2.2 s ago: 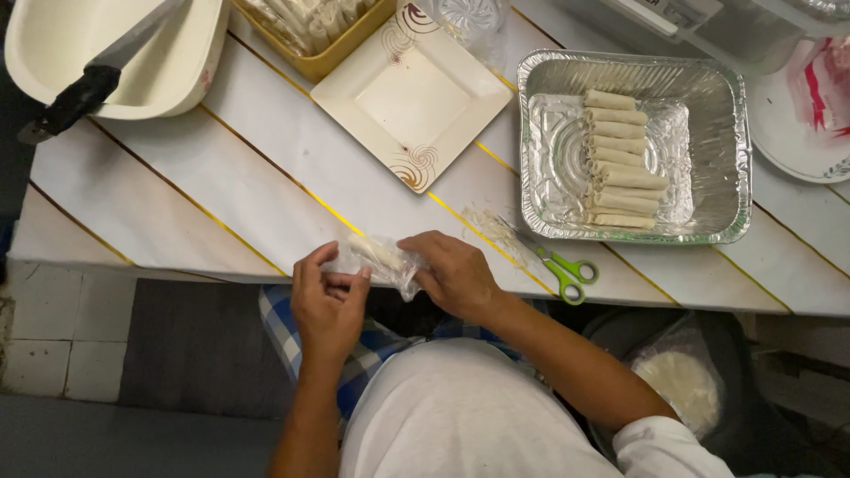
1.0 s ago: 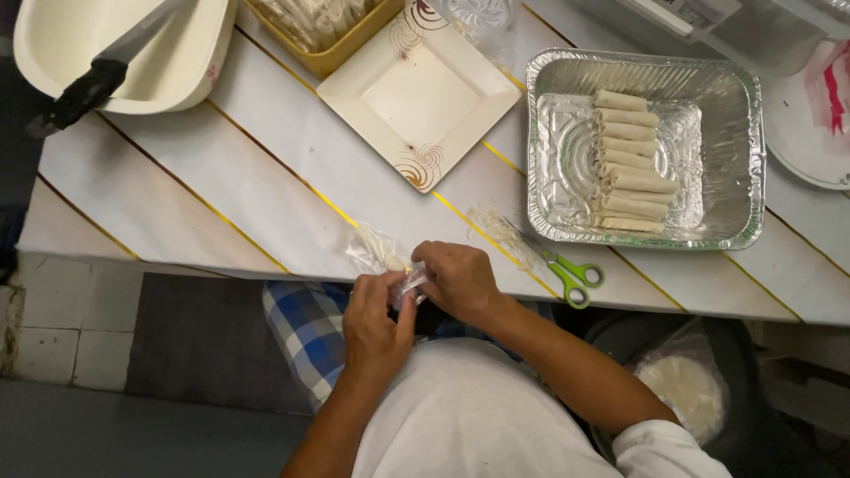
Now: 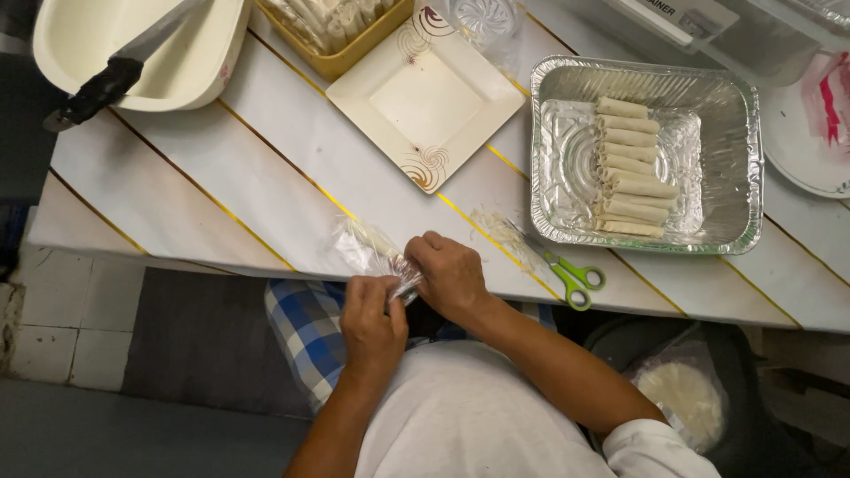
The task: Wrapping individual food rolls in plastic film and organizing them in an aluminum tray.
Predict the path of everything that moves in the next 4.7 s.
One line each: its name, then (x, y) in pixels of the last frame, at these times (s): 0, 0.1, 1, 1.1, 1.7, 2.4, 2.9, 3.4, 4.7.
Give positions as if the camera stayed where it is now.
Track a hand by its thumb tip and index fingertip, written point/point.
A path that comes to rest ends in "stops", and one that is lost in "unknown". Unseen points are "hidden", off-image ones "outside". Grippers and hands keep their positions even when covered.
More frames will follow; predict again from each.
clear plastic bag: (373, 256) (374, 257) (378, 259) (378, 257) (388, 253) (361, 266) (383, 258) (393, 257) (414, 264)
pale spring roll: (373, 240) (374, 239) (375, 243) (378, 241) (390, 232) (372, 253) (393, 253) (400, 246) (423, 252)
left hand: (392, 294)/(398, 286) (384, 292)/(390, 285) (398, 293)/(399, 281) (403, 296)/(399, 276) (399, 293)/(397, 273) (343, 303)/(356, 308) (354, 297)/(372, 288) (382, 291)/(391, 290) (408, 293)/(402, 297)
right hand: (407, 262)/(412, 261) (402, 263)/(412, 264) (407, 283)/(406, 274) (406, 286)/(407, 279) (416, 259)/(424, 247) (399, 207)/(404, 215) (430, 215)/(431, 218) (397, 330)/(407, 287) (424, 307)/(431, 283)

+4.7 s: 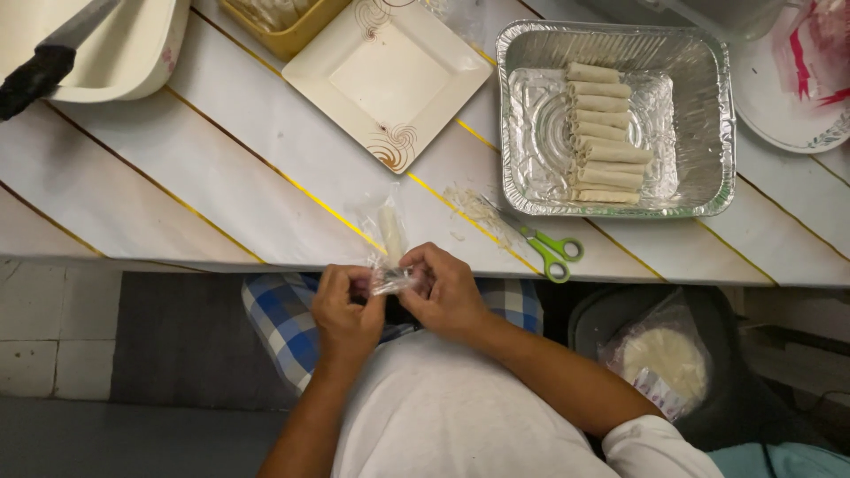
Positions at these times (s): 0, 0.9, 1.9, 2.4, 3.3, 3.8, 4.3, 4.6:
left hand: (379, 276)/(372, 281) (406, 294)/(399, 299) (346, 204)/(350, 204) (345, 237)/(326, 215) (434, 299)/(405, 267) (423, 293)/(423, 292) (369, 269)/(343, 262) (350, 259)/(333, 250)
right hand: (398, 289)/(404, 265) (406, 264)/(419, 244) (415, 257)/(426, 246) (409, 255)/(437, 258) (421, 271)/(432, 262) (407, 260)/(420, 252) (416, 256)/(427, 252) (420, 244)/(427, 241)

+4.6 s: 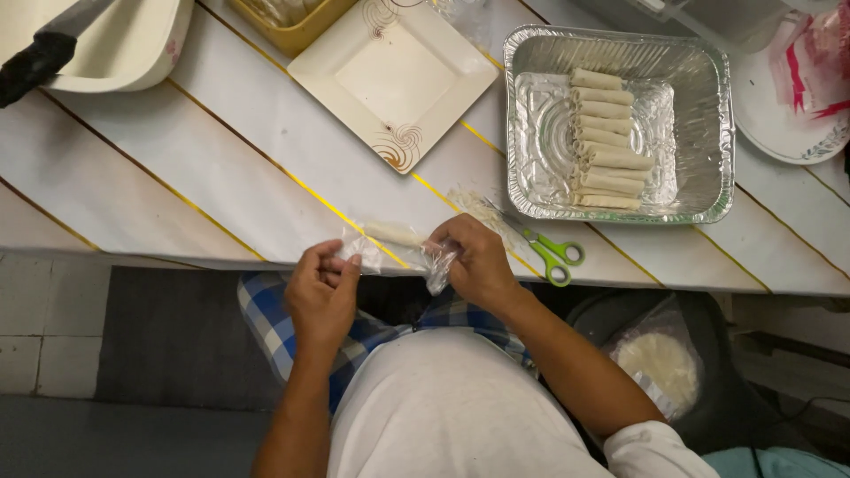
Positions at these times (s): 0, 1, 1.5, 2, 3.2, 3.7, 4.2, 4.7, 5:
clear plastic bag: (394, 250) (388, 247) (417, 269) (403, 277) (393, 251) (395, 256) (388, 246) (378, 249) (374, 249)
pale spring roll: (394, 234) (384, 239) (403, 266) (386, 286) (380, 268) (381, 270) (376, 255) (365, 260) (358, 251)
left hand: (355, 259)/(337, 249) (386, 284)/(373, 277) (355, 282)/(393, 273) (356, 261)/(391, 263) (397, 298)/(399, 302) (400, 301)/(399, 305) (388, 293)/(384, 298) (400, 298)/(394, 292) (371, 289)/(365, 288)
right hand: (426, 245)/(433, 242) (411, 224)/(415, 218) (423, 251)/(390, 246) (371, 255)/(337, 259) (407, 198)/(391, 209) (409, 197)/(399, 198) (411, 203)/(390, 201) (404, 199)/(390, 198) (409, 200)/(405, 198)

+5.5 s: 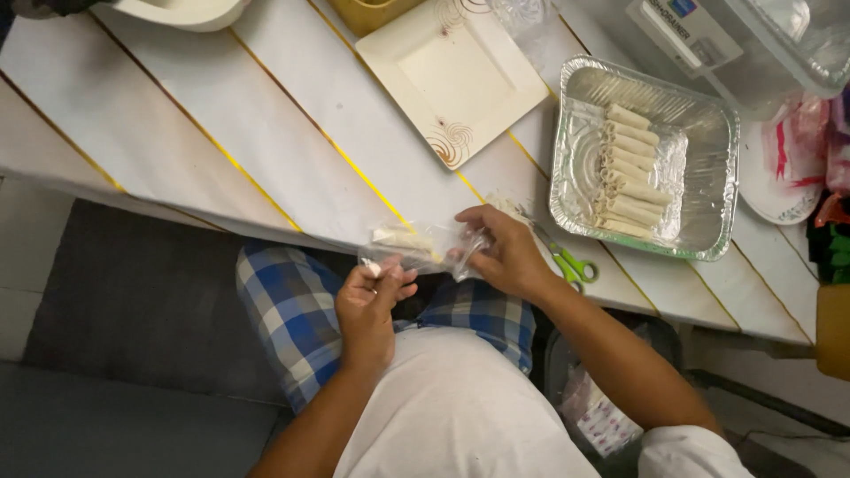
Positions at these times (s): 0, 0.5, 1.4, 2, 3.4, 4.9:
clear plastic bag: (418, 248) (404, 245) (407, 242) (395, 240) (361, 243) (376, 243)
pale spring roll: (402, 240) (397, 233) (400, 225) (393, 222) (361, 224) (377, 228)
left hand: (400, 270)/(392, 272) (378, 258)/(377, 265) (369, 254)/(368, 258) (369, 255)/(368, 261) (363, 255)/(360, 262) (359, 256)/(350, 257)
right hand: (456, 253)/(458, 218) (450, 242)/(437, 226) (431, 243)/(441, 224) (414, 238)/(434, 224) (364, 231)/(381, 208) (375, 236)/(404, 211)

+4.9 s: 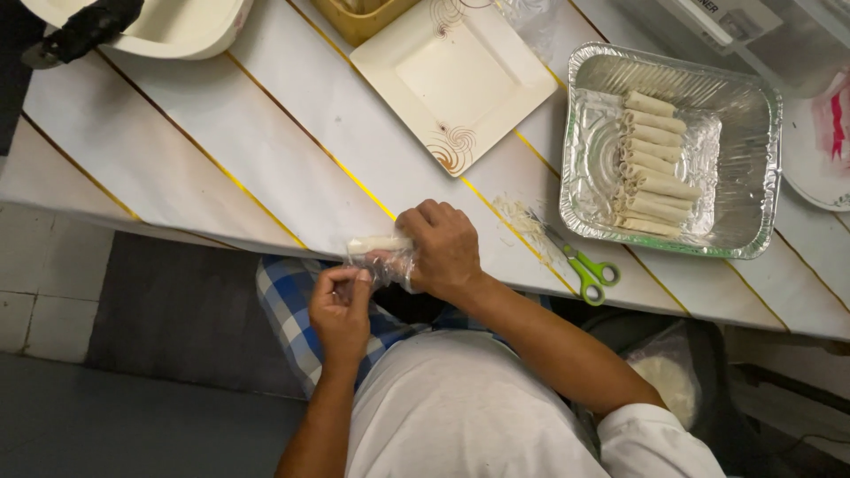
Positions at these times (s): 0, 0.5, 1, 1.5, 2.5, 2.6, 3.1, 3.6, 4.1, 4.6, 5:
clear plastic bag: (377, 259) (375, 257) (373, 257) (370, 257) (375, 256) (378, 255) (377, 255) (380, 245) (400, 243) stops
pale spring roll: (379, 244) (377, 242) (375, 240) (370, 241) (364, 237) (366, 235) (369, 237) (367, 221) stops
left hand: (362, 272)/(354, 273) (360, 263)/(352, 259) (347, 268)/(345, 266) (349, 269)/(323, 262) (343, 269)/(319, 268) (341, 265)/(317, 266) (352, 260)/(325, 256) (356, 235)/(333, 234) (360, 235)/(337, 235) (352, 249)/(321, 245) (340, 255)/(313, 248)
right hand: (374, 253)/(403, 227) (376, 251)/(398, 222) (369, 246)/(398, 227) (379, 254)/(397, 227) (399, 239)/(419, 230) (408, 238)/(426, 225) (411, 251)/(434, 223) (413, 243)/(445, 223) (476, 242)/(485, 217) (692, 135)/(712, 108) (684, 121)/(679, 121)

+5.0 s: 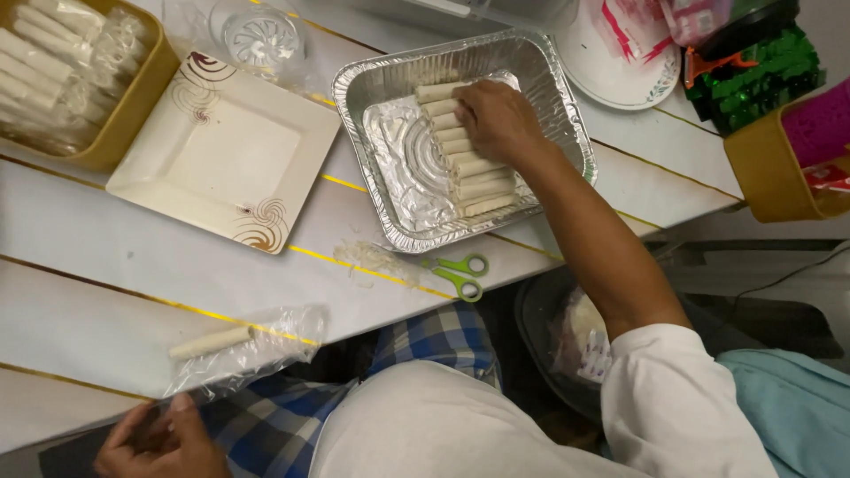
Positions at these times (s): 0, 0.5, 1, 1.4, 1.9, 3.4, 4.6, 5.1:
clear plastic bag: (247, 351) (247, 351) (247, 351) (249, 350) (238, 358) (221, 366) (204, 363) (190, 364)
pale spring roll: (210, 343) (210, 343) (210, 343) (210, 343) (210, 343) (203, 350) (185, 350) (175, 351)
pale spring roll: (448, 106) (454, 105) (436, 230) (359, 325) (317, 342) (268, 356) (237, 358) (218, 362)
left hand: (180, 399)/(143, 410) (173, 396)/(136, 413) (300, 379)/(268, 385) (310, 352)/(292, 363) (289, 369)/(287, 379) (284, 387)/(281, 395) (260, 381)/(254, 390) (250, 389)/(245, 394)
right hand: (456, 107)/(457, 106) (460, 108)/(461, 98) (440, 244)/(436, 223) (359, 338)/(354, 321) (316, 357)/(311, 338) (276, 367)/(268, 348) (260, 364)/(255, 348) (246, 370)/(224, 348)

